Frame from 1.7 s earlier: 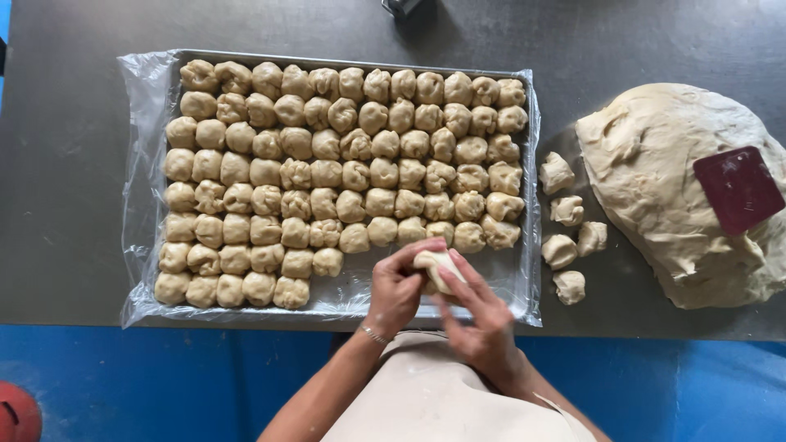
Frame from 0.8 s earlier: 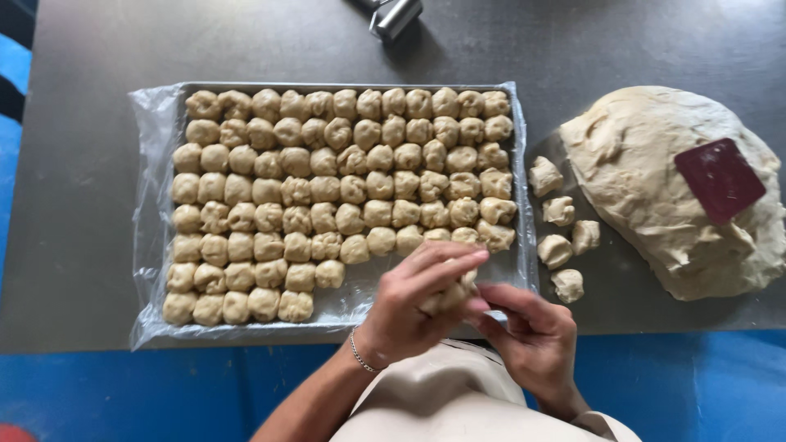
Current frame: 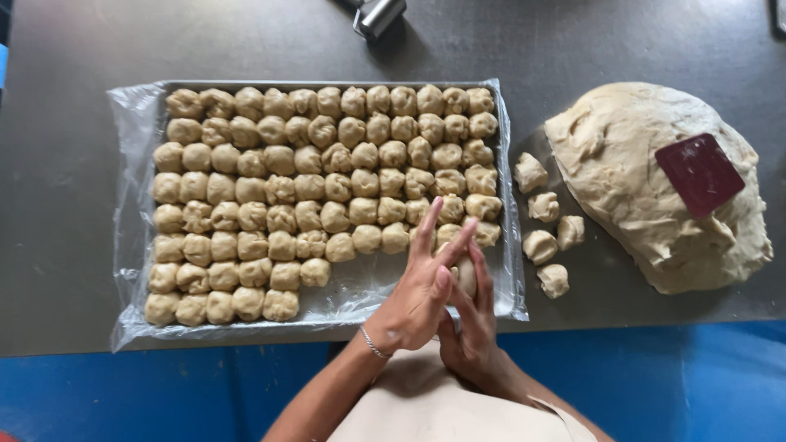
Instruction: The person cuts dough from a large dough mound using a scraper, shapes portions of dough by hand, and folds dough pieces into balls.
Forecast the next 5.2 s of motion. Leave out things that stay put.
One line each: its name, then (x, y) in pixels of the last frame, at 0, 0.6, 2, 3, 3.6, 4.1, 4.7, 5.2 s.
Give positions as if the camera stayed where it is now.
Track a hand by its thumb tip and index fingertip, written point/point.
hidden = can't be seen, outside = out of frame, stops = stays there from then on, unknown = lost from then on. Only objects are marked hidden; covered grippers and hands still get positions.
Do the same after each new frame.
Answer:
smooth dough ball: (464, 277) (480, 274) (480, 274) (480, 274) (480, 274) (480, 274) (480, 274) (434, 280)
pale dough portion: (553, 280) (543, 274) (434, 267) (400, 276) (403, 306) (434, 294) (455, 282) (581, 297)
yellowish dough ball: (314, 273) (314, 273) (404, 276) hidden hidden hidden hidden hidden
left hand: (436, 270)/(467, 232) (291, 288)/(286, 263) (404, 277)/(414, 259) (376, 291)/(389, 253) (421, 300)/(421, 268) (440, 305)/(437, 278) (426, 244)/(468, 237) (448, 295)/(461, 255)
right hand: (443, 299)/(454, 261) (541, 281)/(557, 263) (444, 288)/(454, 246) (411, 304)/(397, 267) (437, 326)/(430, 303) (461, 309)/(460, 266) (425, 309)/(451, 268) (580, 309)/(565, 289)

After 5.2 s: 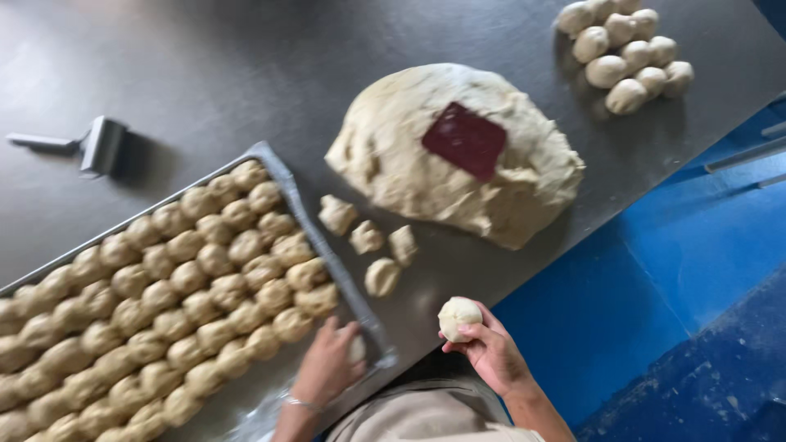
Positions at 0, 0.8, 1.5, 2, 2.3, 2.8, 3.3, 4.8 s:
smooth dough ball: (356, 349) (530, 160) (524, 59) stops
pale dough portion: (459, 319) (604, 132) (577, 15) hidden hidden hidden hidden hidden
pale dough portion: (382, 276) (382, 276) (382, 276) (382, 276) (372, 299) (354, 340) (254, 433) outside
left hand: (363, 368)/(356, 322) (559, 163)/(550, 133) (488, 99)/(473, 88) outside outside outside outside/(193, 440) outside
right hand: (471, 324)/(456, 306) (598, 141)/(593, 121) (576, 103)/(582, 93) (445, 246)/(437, 232) (416, 286)/(399, 277) (373, 312)/(337, 324) outside outside/(201, 433)

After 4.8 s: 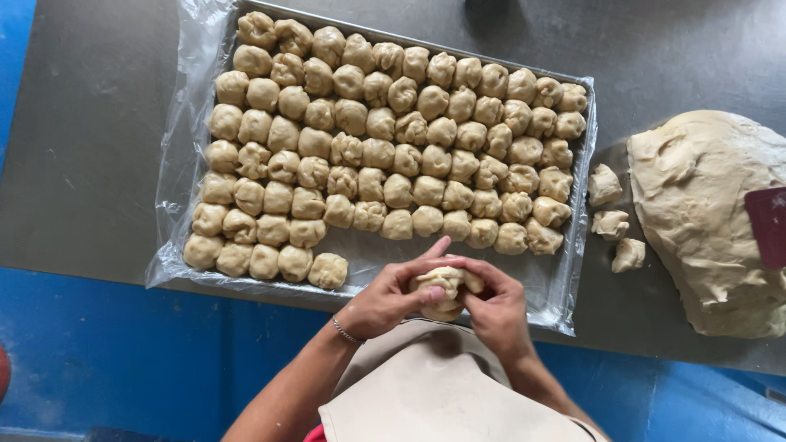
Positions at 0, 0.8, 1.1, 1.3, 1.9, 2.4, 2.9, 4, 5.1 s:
pale dough portion: (445, 292) (448, 291) (479, 291) (493, 290) (530, 297) (549, 292) stops
pale dough portion: (628, 255) (628, 255) (628, 255) (628, 255) (628, 255) (612, 256) (573, 302) (549, 294) (542, 320)
yellowish dough ball: (327, 270) (327, 270) (327, 270) (327, 270) (327, 270) (328, 282) (475, 274) hidden hidden
left hand: (434, 297)/(456, 267) (448, 254)/(458, 241) (519, 308)/(528, 279) (496, 239)/(510, 230) (496, 262)/(529, 240) (319, 288)/(318, 267) (476, 287)/(477, 254) (534, 307)/(539, 271) (553, 284)/(552, 266)
right hand: (454, 288)/(452, 260) (471, 321)/(489, 262) (504, 329)/(505, 305) (526, 323)/(533, 277) (519, 319)/(532, 291) (596, 264)/(606, 247) (574, 273)/(558, 276) (563, 325)/(589, 281) (546, 340)/(560, 295)

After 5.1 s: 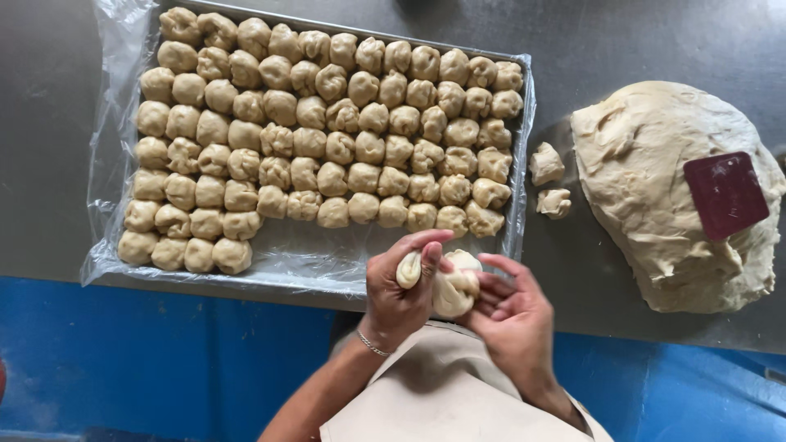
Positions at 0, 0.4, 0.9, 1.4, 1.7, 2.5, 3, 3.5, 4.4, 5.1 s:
pale dough portion: (464, 262) (459, 263) (453, 264) (448, 265) (457, 263) (485, 278) (469, 291) (443, 251) (443, 261) (474, 260)
pale dough portion: (445, 287) (464, 279) (525, 258) (574, 247) (564, 243) stops
small dough scrap: hidden hidden hidden hidden hidden hidden hidden (520, 262) (568, 283) (516, 308)
left hand: (446, 247)/(450, 230) (476, 253)/(486, 226) (515, 222)/(534, 213) (444, 299)/(465, 255) (453, 269)/(453, 233) (499, 295)/(506, 260) (487, 316)/(483, 288) (447, 253)/(441, 244) (440, 224)/(473, 240) (522, 246)/(510, 220)
right hand: (458, 309)/(474, 262) (488, 311)/(523, 254) (487, 293)/(521, 260) (543, 255)/(569, 229) (524, 264)/(536, 238) (503, 289)/(505, 257) (486, 303)/(476, 278) (520, 280)/(518, 259) (604, 285)/(575, 278) (495, 294)/(515, 265)

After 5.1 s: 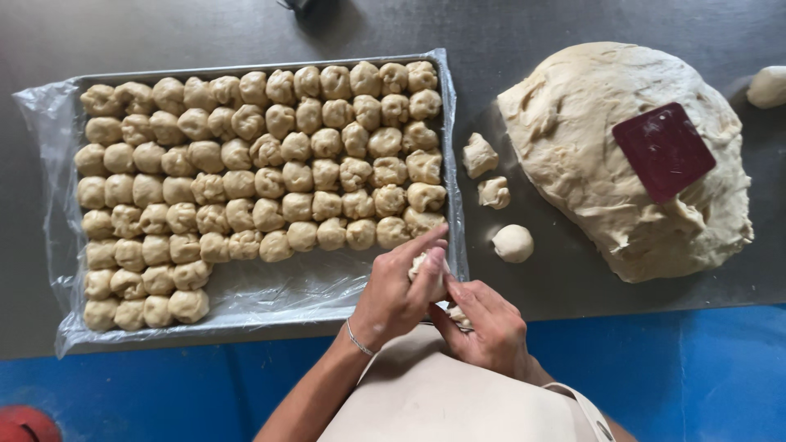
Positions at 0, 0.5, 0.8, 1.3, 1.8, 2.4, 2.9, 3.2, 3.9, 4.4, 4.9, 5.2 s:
pale dough portion: (426, 270) (469, 289) (404, 265) (517, 250) (648, 185) outside outside outside hidden hidden hidden hidden
pale dough portion: (513, 243) (513, 243) (513, 243) (513, 243) (617, 238) outside outside outside hidden hidden hidden hidden
pale dough portion: (493, 192) (493, 192) (493, 192) (493, 192) (493, 192) (493, 192) (493, 192) (493, 192) (408, 263) (274, 295) (229, 326) (359, 325)
small dough scrap: (459, 317) (512, 301) (512, 266) (510, 200) (510, 200) (510, 200) (510, 200) (510, 200) hidden hidden hidden hidden
left hand: (444, 256)/(438, 229) (463, 244)/(489, 248) (406, 231)/(432, 231) (499, 224)/(529, 237) (490, 276)/(515, 241) (667, 282)/(629, 181) (495, 253)/(490, 228) (433, 261)/(426, 237) (265, 284)/(265, 269) (226, 322)/(214, 287) (234, 330)/(239, 315) (189, 301)/(200, 293)
right hand: (432, 307)/(443, 275) (479, 308)/(493, 253) (485, 241)/(499, 202) (536, 257)/(563, 213) outside (763, 269)/outside (727, 168)/(722, 165) (492, 222)/(515, 185) (408, 247)/(406, 240) (298, 268)/(283, 272) (239, 342)/(248, 307) (351, 340)/(358, 331)

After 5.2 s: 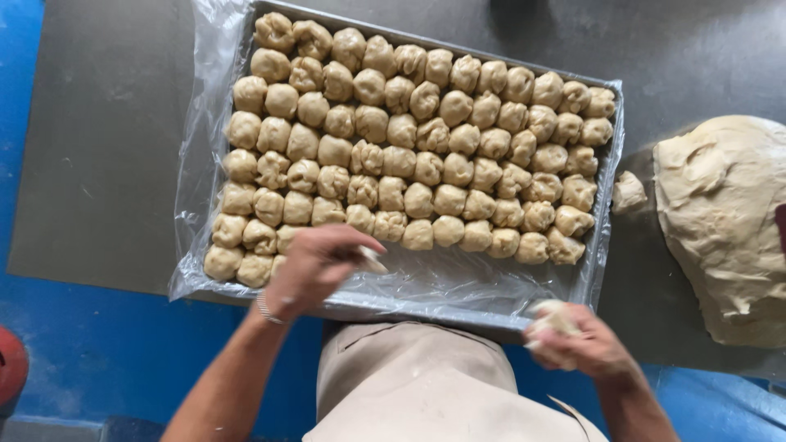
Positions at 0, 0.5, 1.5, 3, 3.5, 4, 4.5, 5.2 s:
pale dough portion: (553, 324) (553, 335) (460, 310) (437, 259) (423, 284) (420, 299) (416, 317) (495, 298)
yellowish dough ball: (327, 244) (327, 244) (336, 263) (401, 258) hidden hidden hidden hidden
small dough scrap: (372, 259) (605, 211) stops
left hand: (382, 266)/(398, 260) (509, 265)/(528, 247) (346, 274)/(330, 265) (409, 277)/(422, 250) (413, 303)/(425, 263) (414, 314)/(416, 260) (438, 318)/(432, 293) (541, 302)/(545, 268)
right hand: (529, 337)/(522, 327) (586, 312)/(548, 303) (470, 278)/(444, 286) (446, 283)/(471, 233) (428, 300)/(422, 243) (434, 308)/(427, 269) (451, 323)/(456, 282) (515, 323)/(538, 293)

